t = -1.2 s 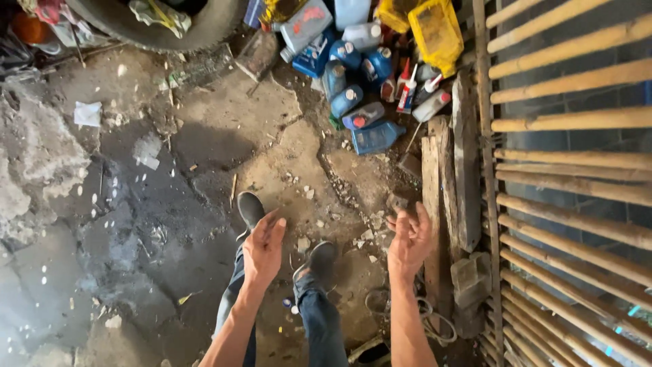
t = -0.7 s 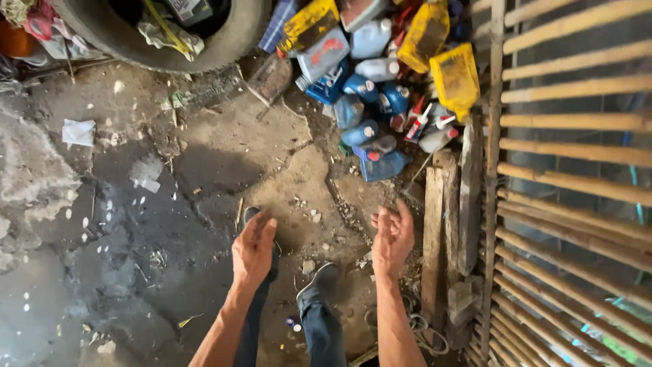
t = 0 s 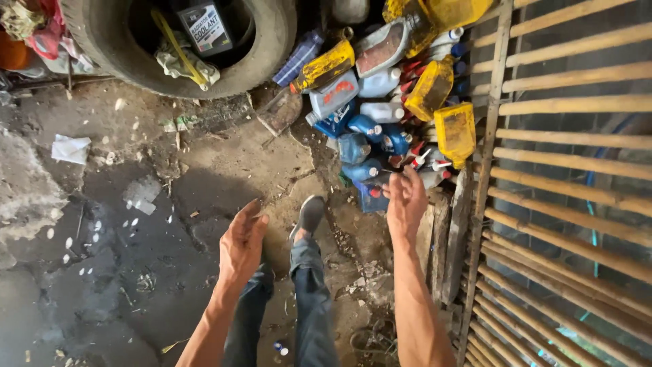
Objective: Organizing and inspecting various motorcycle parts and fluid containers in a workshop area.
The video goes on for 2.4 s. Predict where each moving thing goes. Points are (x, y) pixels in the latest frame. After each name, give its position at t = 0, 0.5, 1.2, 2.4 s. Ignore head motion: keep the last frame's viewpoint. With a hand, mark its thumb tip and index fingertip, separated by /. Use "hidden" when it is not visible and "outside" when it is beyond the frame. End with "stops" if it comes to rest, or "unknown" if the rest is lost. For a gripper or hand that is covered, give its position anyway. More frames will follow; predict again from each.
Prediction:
grey oil jug with red label: (382, 48) (382, 48) (379, 53) (394, 97)
left hand: (264, 219)/(256, 204) (328, 141)/(314, 127) (360, 89)/(349, 78) (366, 120)/(360, 114)
right hand: (394, 177)/(405, 167) (406, 101)/(411, 97) (391, 51)/(403, 52) (408, 103)/(423, 105)

